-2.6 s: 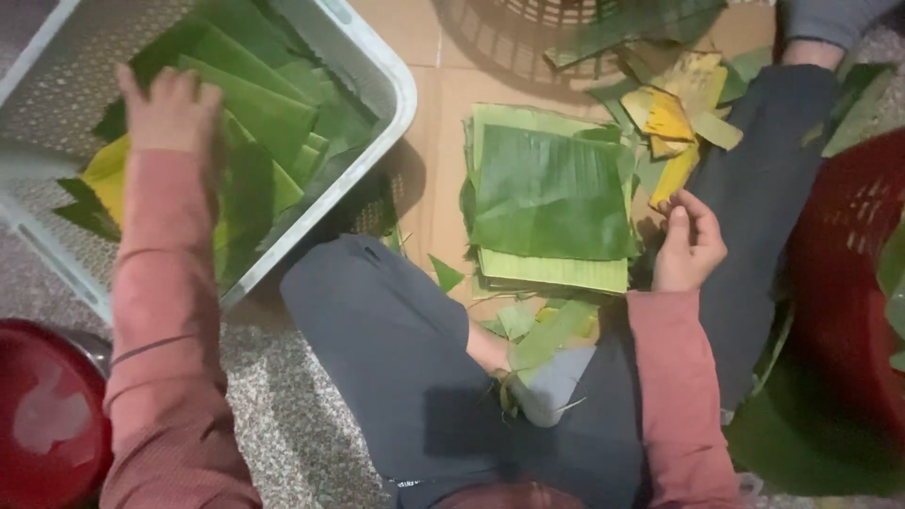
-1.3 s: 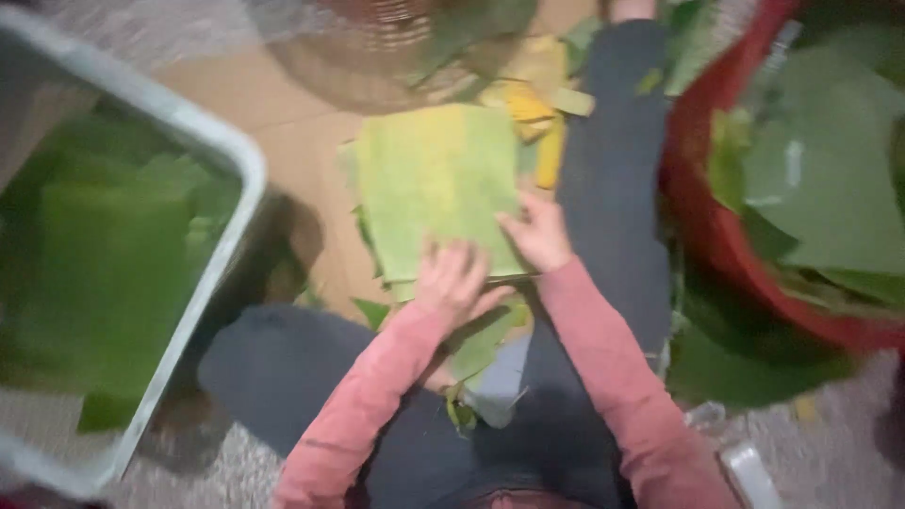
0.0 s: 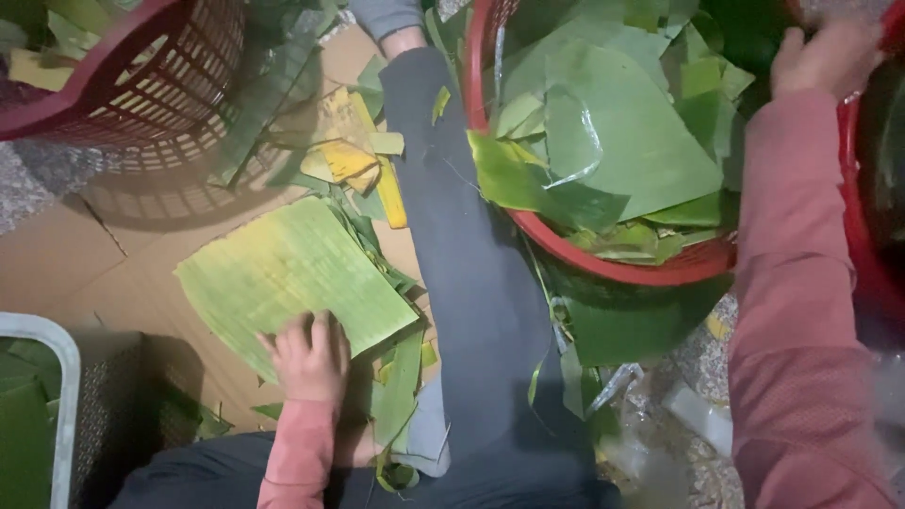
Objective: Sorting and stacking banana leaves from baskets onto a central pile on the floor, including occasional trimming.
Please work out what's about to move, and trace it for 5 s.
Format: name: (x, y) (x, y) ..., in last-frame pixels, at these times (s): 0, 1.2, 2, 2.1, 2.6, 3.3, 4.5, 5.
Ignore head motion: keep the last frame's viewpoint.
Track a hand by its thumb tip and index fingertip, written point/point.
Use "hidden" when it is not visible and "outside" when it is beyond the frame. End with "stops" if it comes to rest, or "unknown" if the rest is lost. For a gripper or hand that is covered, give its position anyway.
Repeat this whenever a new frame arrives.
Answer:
ribbed green banana leaf with pointed corner: hidden hidden outside outside (529, 324) (294, 273) (277, 274) (277, 274)
left hand: (334, 325)/(323, 311) (343, 331)/(333, 319) (322, 345)/(316, 332) (319, 344)/(313, 332) (361, 335)/(423, 314) (264, 340)/(194, 334) (338, 295)/(338, 265) (334, 290)/(336, 263)

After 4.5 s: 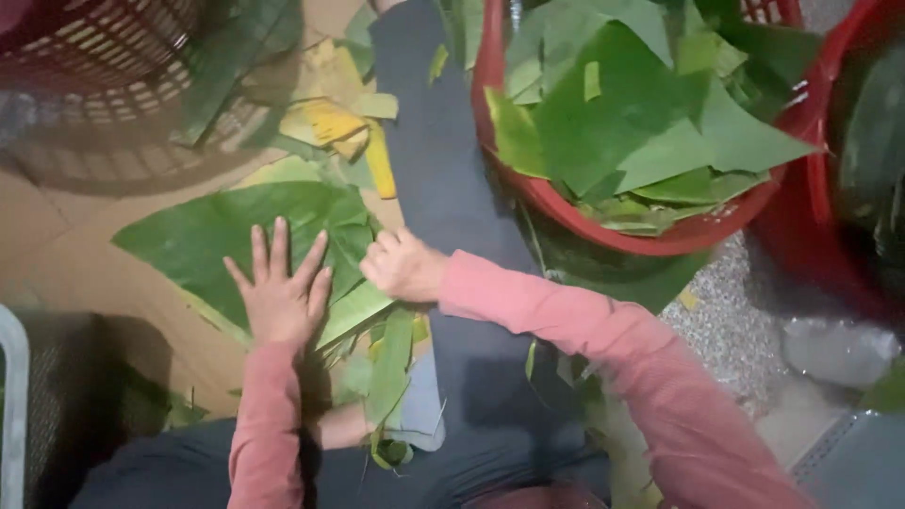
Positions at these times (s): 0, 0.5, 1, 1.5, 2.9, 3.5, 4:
tapered green banana leaf piece: (714, 141) (714, 141) (714, 141) (771, 102) (489, 317) (451, 311) (439, 327)
left hand: (330, 272)/(329, 239) (325, 267)/(326, 238) (327, 261)/(322, 227) (330, 266)/(316, 228) (401, 352)/(393, 336) (387, 352)/(377, 331) (378, 354)/(368, 332)
right hand: (374, 262)/(376, 262) (372, 277)/(389, 282) (501, 331)/(496, 305) (863, 114)/(887, 111) (666, 334)/(648, 328) (549, 389)/(529, 340) (586, 326)/(560, 311)

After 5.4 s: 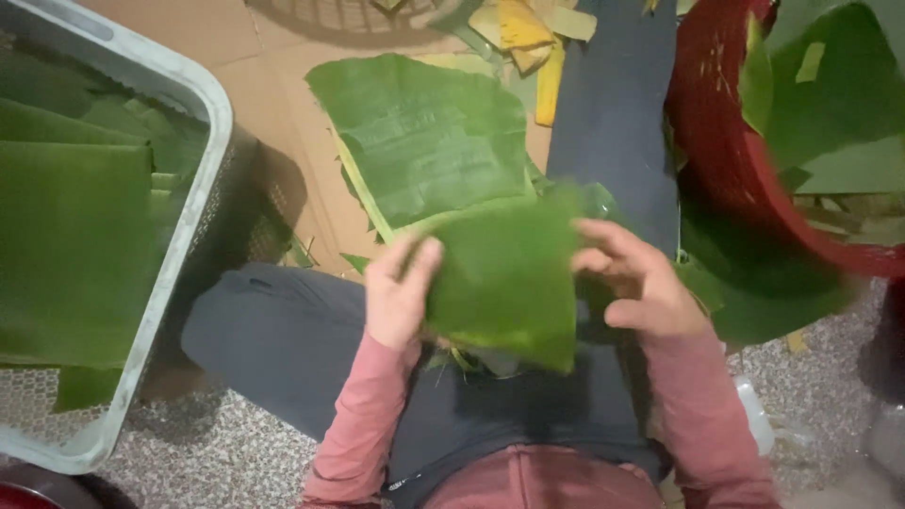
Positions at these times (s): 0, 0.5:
tapered green banana leaf piece: (498, 280) (397, 149)
left hand: (428, 249)/(434, 231) (322, 180)/(314, 167)
right hand: (605, 331)/(578, 223) (469, 191)/(477, 170)

